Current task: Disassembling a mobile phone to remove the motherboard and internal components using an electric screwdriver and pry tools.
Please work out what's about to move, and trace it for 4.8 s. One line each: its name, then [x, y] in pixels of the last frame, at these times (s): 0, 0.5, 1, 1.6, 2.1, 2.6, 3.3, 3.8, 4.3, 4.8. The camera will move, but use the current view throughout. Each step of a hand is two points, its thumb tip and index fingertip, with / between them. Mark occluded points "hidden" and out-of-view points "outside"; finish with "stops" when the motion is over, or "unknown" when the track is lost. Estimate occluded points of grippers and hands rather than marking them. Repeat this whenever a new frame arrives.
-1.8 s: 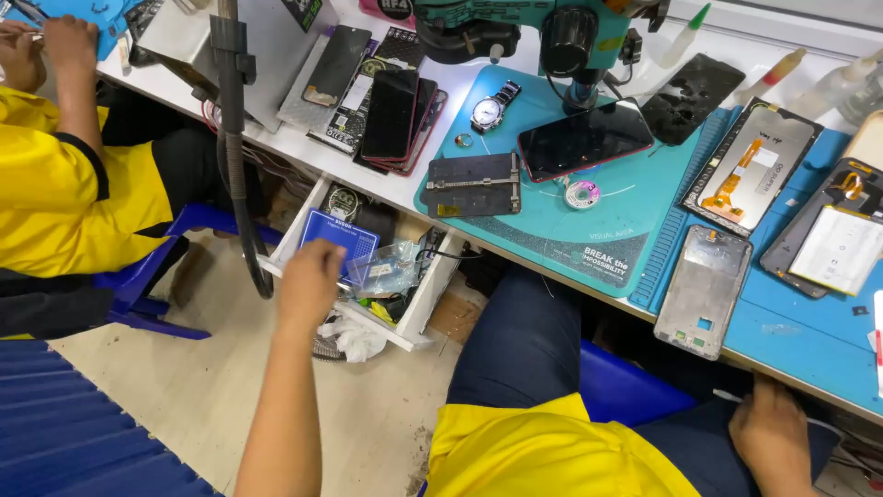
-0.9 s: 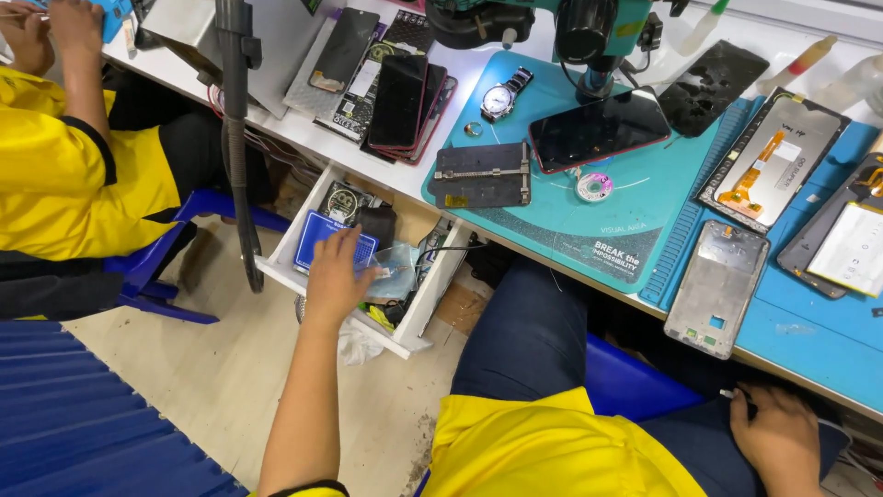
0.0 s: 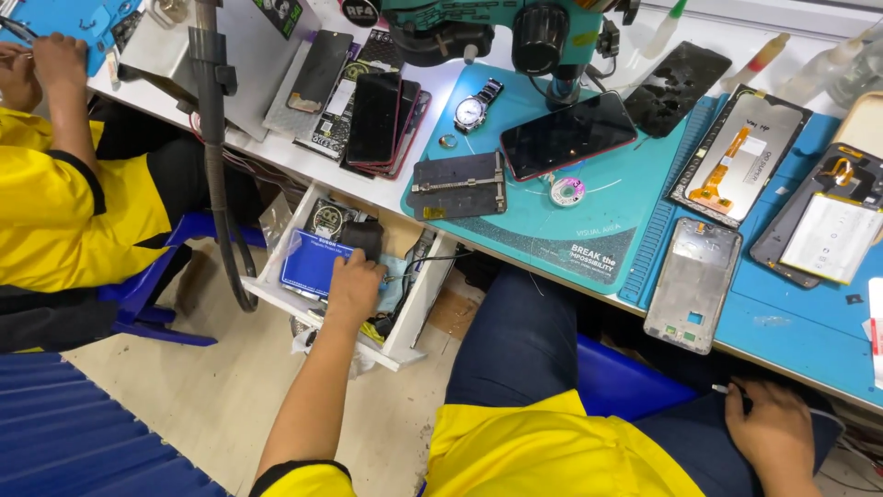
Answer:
blue electric rotary tool with thin metal bit: hidden [309, 258] [400, 289] [785, 335] [772, 362] outside [812, 353] [861, 395] outside [840, 377]
grey metal phone midframe: [694, 287] [694, 287] [694, 287] [694, 287] [694, 287] [694, 287] [703, 299] [761, 324] outside [680, 187]
left hand: [366, 288]/[381, 277] [305, 241]/[296, 205] [300, 213]/[371, 178] [764, 425]/[760, 311] [751, 311]/[776, 368] [641, 311]/[643, 347] [668, 343]/[661, 334] [728, 291]/[835, 323] outside [716, 209]/[767, 143]
right hand: [732, 390]/[735, 379] [730, 385]/[734, 375] [620, 440]/[621, 350] [768, 348]/[770, 319] outside/[809, 291] outside [767, 342]/[814, 318] [805, 379]/[861, 342] outside [831, 367]/[852, 312]

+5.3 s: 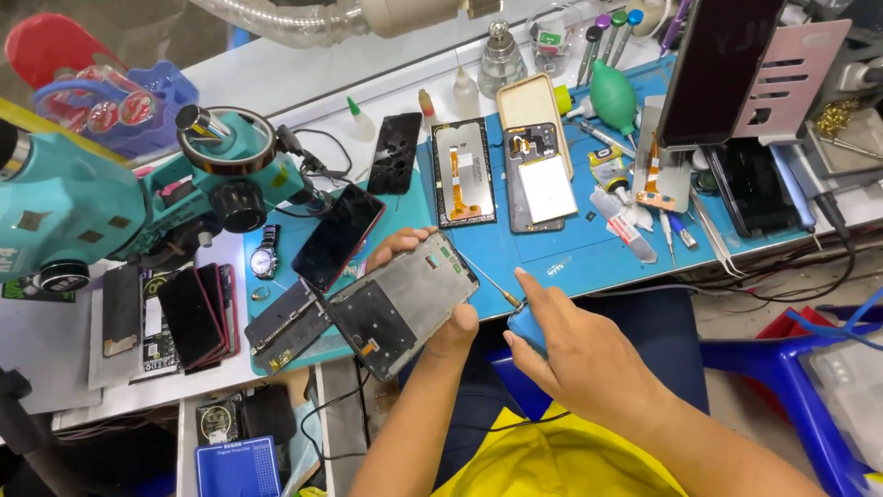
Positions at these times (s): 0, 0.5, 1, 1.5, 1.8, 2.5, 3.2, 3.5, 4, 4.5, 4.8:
blue electric rotary tool with thin metal bit: [530, 327] [526, 319] [528, 325] [534, 313] [535, 317] [544, 314] [540, 307] [541, 301] [549, 292] [557, 288] [572, 290]
grey metal phone midframe: [403, 304] [418, 311] [419, 310] [402, 286] [394, 263] [404, 245] [445, 260] [465, 268] [476, 289] [444, 311] [446, 305]
left hand: [462, 331]/[395, 252] [485, 347]/[410, 256] [505, 342]/[415, 251] [453, 322]/[402, 240] [413, 310]/[404, 218] [372, 272]/[423, 201] [427, 290]/[473, 219] [466, 301]/[492, 231] [473, 319]/[509, 257] [398, 301]/[499, 298] [397, 298]/[496, 288]
right hand: [509, 340]/[516, 271] [506, 332]/[519, 265] [510, 338]/[521, 270] [513, 325]/[527, 259] [516, 329]/[526, 262] [523, 327]/[530, 262] [519, 318]/[529, 257] [521, 315]/[534, 249] [525, 303]/[543, 240] [543, 297]/[548, 238] [551, 299]/[565, 236]

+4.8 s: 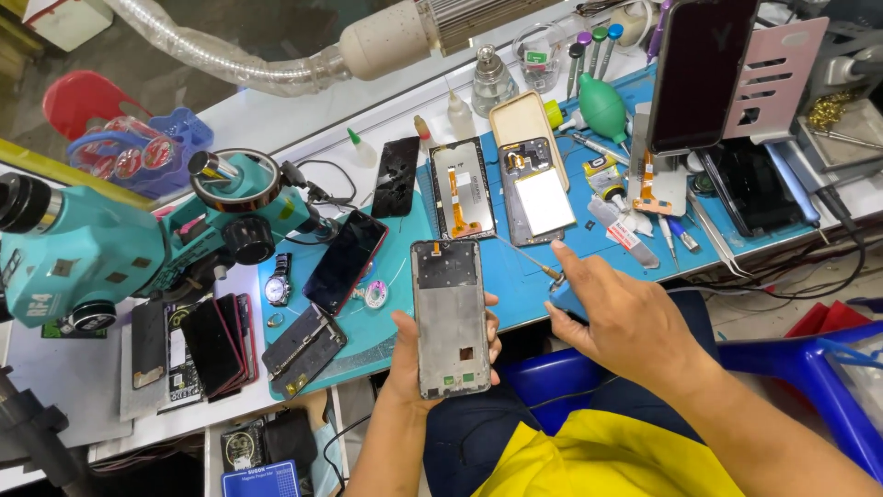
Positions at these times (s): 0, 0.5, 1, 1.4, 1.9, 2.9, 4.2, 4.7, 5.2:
blue electric rotary tool with thin metal bit: [570, 298] [564, 299] [567, 300] [566, 301] [567, 305] [554, 316] [547, 338] [569, 304] [560, 317]
grey metal phone midframe: [451, 319] [446, 328] [450, 329] [456, 328] [463, 326] [471, 336] [471, 305] [422, 320] [434, 324]
left hand: [398, 316]/[495, 300] [402, 296]/[497, 323] [407, 293]/[502, 326] [413, 297]/[506, 322] [423, 303]/[507, 316] [437, 334]/[507, 311] [513, 291]/[488, 305] [451, 344]/[405, 272] [465, 343]/[424, 277]
right hand: [551, 308]/[558, 245] [549, 311]/[543, 255] [553, 311]/[546, 255] [551, 314]/[545, 256] [550, 317]/[550, 258] [537, 328]/[539, 261] [516, 379]/[515, 306] [543, 316]/[545, 258] [538, 331]/[537, 266]

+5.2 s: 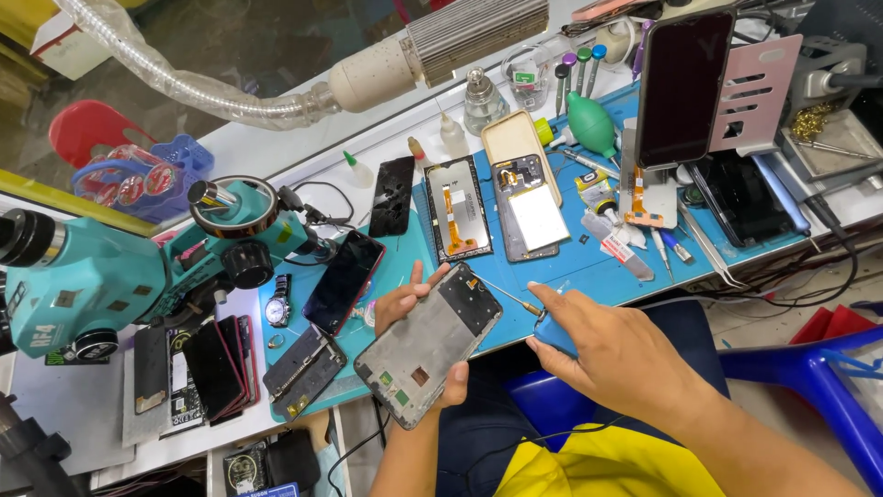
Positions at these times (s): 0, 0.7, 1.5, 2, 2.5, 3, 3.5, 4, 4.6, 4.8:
grey metal phone midframe: [429, 345] [422, 337] [415, 334] [409, 328] [408, 307] [416, 304] [433, 309] stops
left hand: [460, 363]/[417, 299] [438, 360]/[412, 289] [426, 359]/[401, 288] [403, 352]/[399, 274] [390, 313]/[417, 250] [395, 309]/[416, 244] [419, 312]/[440, 251] [403, 303]/[440, 249] [393, 312]/[437, 251] [395, 311]/[442, 252]
right hand: [535, 347]/[532, 282] [538, 337]/[537, 275] [541, 341]/[538, 279] [542, 346]/[534, 287] [541, 347]/[530, 293] [548, 339]/[531, 285] [539, 340]/[524, 288] [545, 352]/[540, 283] [534, 364]/[530, 306] [533, 363]/[529, 305]

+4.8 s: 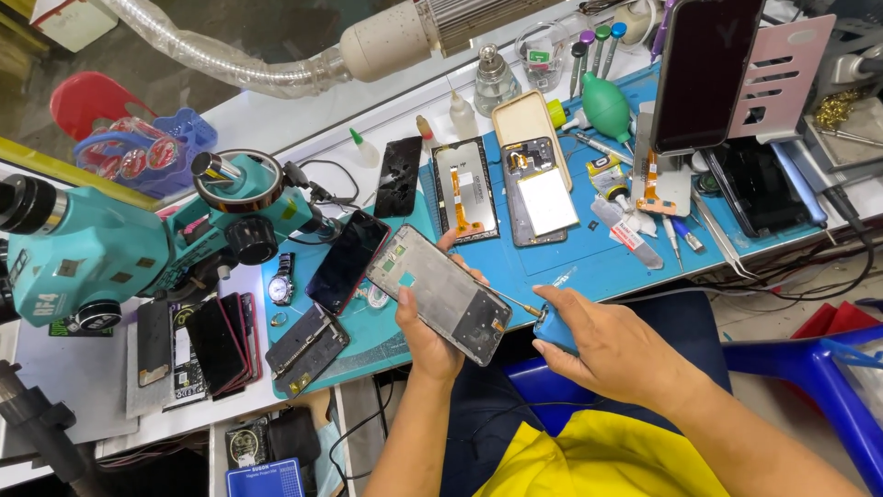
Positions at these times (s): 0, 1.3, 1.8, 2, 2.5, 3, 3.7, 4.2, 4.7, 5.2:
grey metal phone midframe: [439, 294] [475, 314] [434, 295] [432, 298] [411, 301] [411, 298] [411, 300] [414, 302] [418, 302] [431, 305]
left hand: [402, 291]/[450, 233] [449, 302]/[498, 256] [402, 293]/[444, 236] [400, 299]/[440, 240] [374, 310]/[411, 242] [372, 295]/[418, 237] [367, 302]/[413, 238] [372, 302]/[419, 239] [376, 303]/[419, 242] [392, 304]/[438, 247]
right hand: [538, 348]/[536, 290] [539, 328]/[535, 275] [533, 351]/[531, 294] stops

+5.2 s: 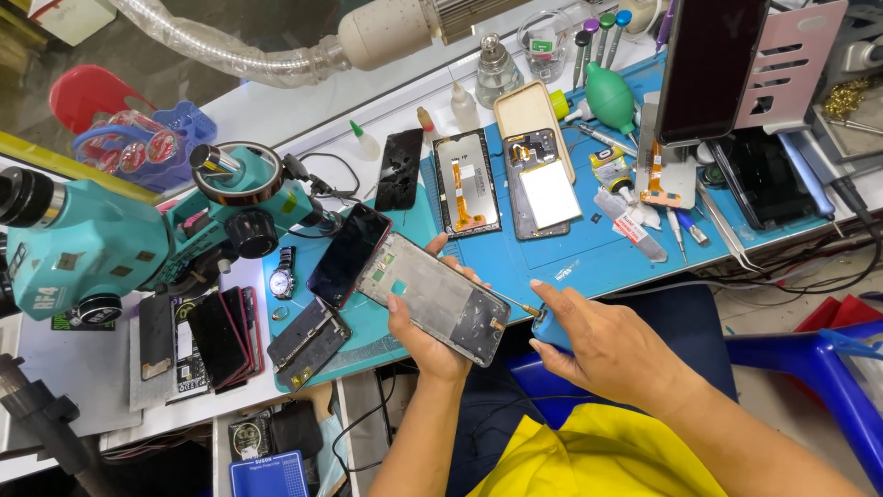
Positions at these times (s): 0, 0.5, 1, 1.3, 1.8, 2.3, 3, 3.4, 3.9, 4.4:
grey metal phone midframe: [433, 298] [443, 303] [446, 303] [455, 307] [462, 311] [467, 315] [471, 317] [482, 323] [488, 312] [490, 317]
left hand: [394, 297]/[440, 239] [406, 304]/[453, 245] [406, 301]/[457, 244] [416, 303]/[468, 246] [422, 302]/[478, 248] [430, 307]/[485, 249] [438, 304]/[481, 240] [439, 310]/[489, 247] [479, 308]/[491, 252] [483, 316]/[496, 253]
right hand: [535, 346]/[535, 282] [536, 349]/[535, 284] [538, 348]/[536, 284] [539, 346]/[537, 282] [541, 336]/[535, 275] [541, 347]/[535, 280] [544, 345]/[538, 277] [548, 329]/[542, 272] [535, 336]/[534, 275] [535, 335]/[531, 277]

